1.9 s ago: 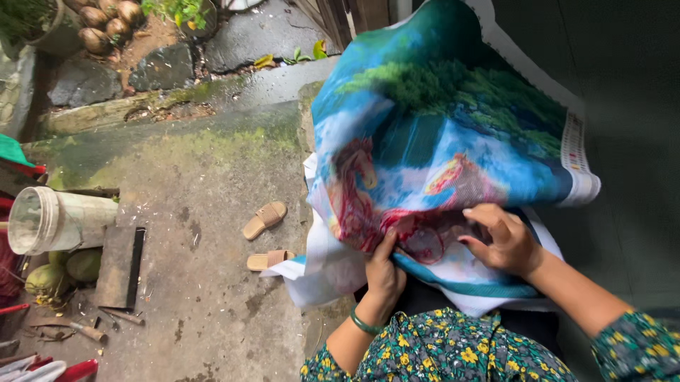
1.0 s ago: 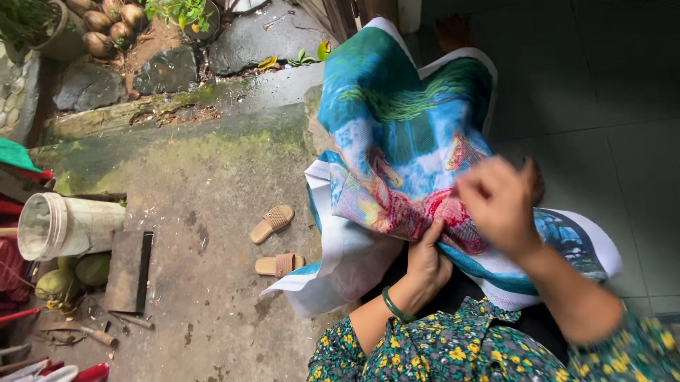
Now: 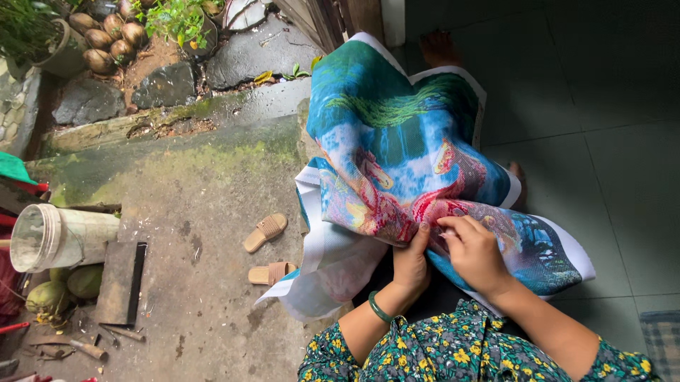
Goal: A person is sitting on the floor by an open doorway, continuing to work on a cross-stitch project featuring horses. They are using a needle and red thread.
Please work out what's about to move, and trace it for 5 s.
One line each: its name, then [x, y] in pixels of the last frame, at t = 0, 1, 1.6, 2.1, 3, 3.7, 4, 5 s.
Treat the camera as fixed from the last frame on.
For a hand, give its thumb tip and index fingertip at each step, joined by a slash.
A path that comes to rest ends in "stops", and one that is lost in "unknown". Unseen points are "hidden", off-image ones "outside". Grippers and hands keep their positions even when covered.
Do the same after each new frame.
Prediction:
printed cross-stitch fabric: [412, 180] [398, 177] [396, 181] [401, 182] [399, 184] [402, 184] stops
needle with red thread: [438, 225] [428, 237] [431, 232] [425, 213] [428, 152] [401, 138] [441, 105] [516, 66]
left hand: [430, 220]/[417, 212] [402, 208]/[395, 203] [409, 210]/[402, 204] [424, 207]/[414, 201] [426, 205]/[416, 199] [425, 211]/[419, 199] stops
right hand: [445, 232]/[438, 223] [446, 249]/[442, 248] [448, 251]/[445, 249] [444, 230]/[437, 227] [450, 166]/[444, 164] [445, 191]/[426, 192] [482, 145]/[473, 138] [535, 87]/[531, 85]

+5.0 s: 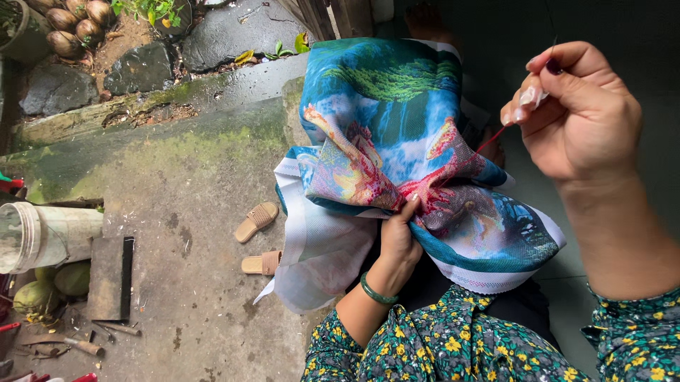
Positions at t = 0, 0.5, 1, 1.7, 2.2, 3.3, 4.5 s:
needle with red thread: [551, 57] [580, 40] [505, 178] [460, 218] [434, 242] [444, 193] [443, 188]
left hand: [419, 200]/[411, 188] [420, 202]/[410, 186] [416, 201]/[408, 186] [420, 193]/[425, 190] [427, 201]/[419, 189] [424, 176]/[417, 173] [433, 180]/[421, 174]
right hand: [541, 69]/[538, 66] [568, 52]/[567, 45] [503, 175]/[499, 147] [422, 269]/[405, 236] [437, 267]/[434, 227] [452, 195]/[449, 188] [454, 192]/[449, 187]

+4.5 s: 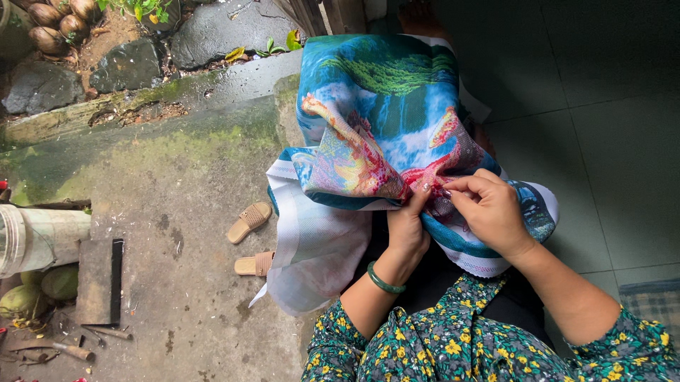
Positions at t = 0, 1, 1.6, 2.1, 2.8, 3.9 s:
needle with red thread: [441, 189] [442, 190] [445, 190] [441, 195] [439, 195] [461, 180]
right hand: [452, 193]/[447, 187] [457, 200]/[447, 190] [461, 199]/[449, 189] [443, 202]/[443, 194] [440, 198]/[442, 199] [475, 182]/[470, 162]

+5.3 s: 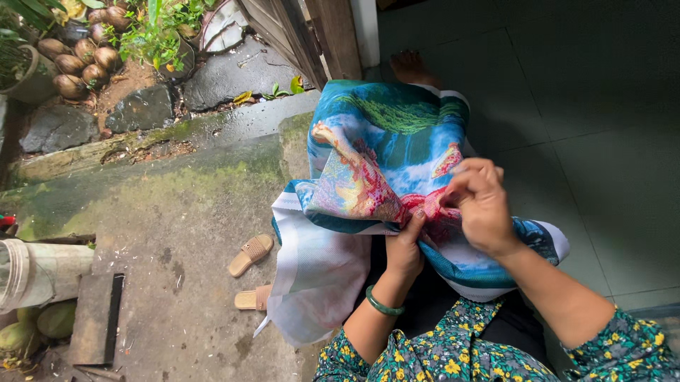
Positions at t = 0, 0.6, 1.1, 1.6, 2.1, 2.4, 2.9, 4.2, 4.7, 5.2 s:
needle with red thread: [442, 202] [581, 129] [505, 204] [506, 217] [507, 232] [454, 241] [443, 230] [445, 226] stops
left hand: [426, 211]/[415, 206] [418, 213]/[404, 193] [428, 215]/[415, 199] [440, 221]/[427, 207] [431, 217]/[417, 201] [439, 213]/[420, 199] [441, 214]/[424, 202] [444, 217]/[427, 204] [445, 216]/[429, 204] [440, 209]/[428, 205]
right hand: [444, 188]/[447, 197] [587, 107]/[597, 102] [517, 207]/[510, 207] [439, 291]/[428, 276] [521, 235]/[512, 233] [463, 244]/[457, 239] [448, 235]/[447, 229] [453, 235]/[448, 225] [453, 235]/[450, 224] [444, 229]/[446, 226]

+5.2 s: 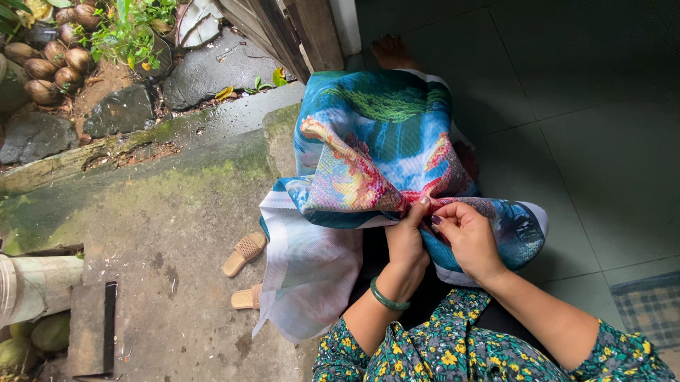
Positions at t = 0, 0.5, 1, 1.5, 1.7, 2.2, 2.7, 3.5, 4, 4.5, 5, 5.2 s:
needle with red thread: [431, 212] [431, 211] [432, 209] [432, 209] [432, 208] [433, 208] [447, 197] [523, 176] [498, 190] [435, 281] [458, 226] [429, 219]
left hand: [428, 197]/[416, 194] [427, 196]/[417, 194] [426, 196]/[416, 194] [425, 196]/[414, 193] [425, 198]/[414, 195] [425, 196]/[415, 194] [423, 210]/[410, 202] [405, 209]/[392, 190] [407, 208]/[396, 190] [430, 212]/[420, 200] [423, 208]/[407, 190] [426, 204]/[409, 190]
right hand: [434, 218]/[435, 214] [433, 214]/[434, 214] [436, 210]/[434, 212] [437, 209]/[435, 212] [436, 210]/[434, 211] [436, 211]/[435, 211] [456, 197]/[459, 184] [561, 167]/[551, 158] [520, 201]/[512, 188] [431, 276]/[433, 267] [469, 231]/[461, 230] [437, 225]/[434, 213]

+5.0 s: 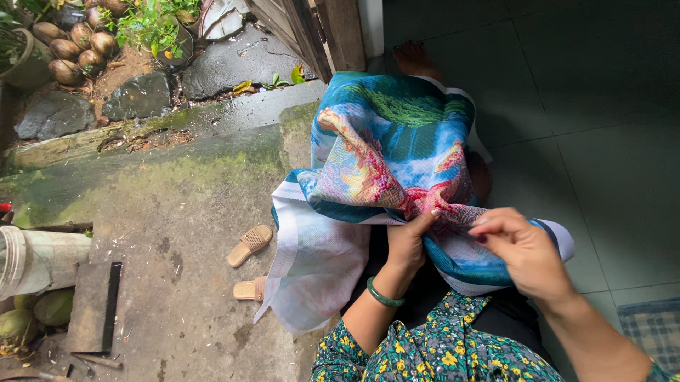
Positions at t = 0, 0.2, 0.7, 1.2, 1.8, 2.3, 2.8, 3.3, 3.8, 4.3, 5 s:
printed cross-stitch fabric: [402, 189] [401, 188] [392, 185] [387, 182] [391, 182] [393, 184] stops
needle with red thread: [471, 230] [441, 221] [429, 212] [424, 212] [425, 213] [426, 213] [425, 216] [426, 214] [427, 212] [428, 212] [443, 202]
left hand: [437, 210]/[421, 191] [441, 206]/[423, 192] [428, 201]/[411, 190] [421, 200]/[405, 190] [426, 202]/[409, 192] [428, 202]/[412, 193] [419, 202]/[407, 198] stops
right hand: [481, 236]/[473, 234] [449, 228]/[447, 216] [433, 220]/[432, 204] [429, 220]/[426, 204] [431, 221]/[428, 207] [434, 222]/[429, 209] [427, 220]/[428, 215] [427, 220]/[429, 217] [427, 219]/[429, 215] [427, 218]/[429, 215] [451, 194]/[451, 177]

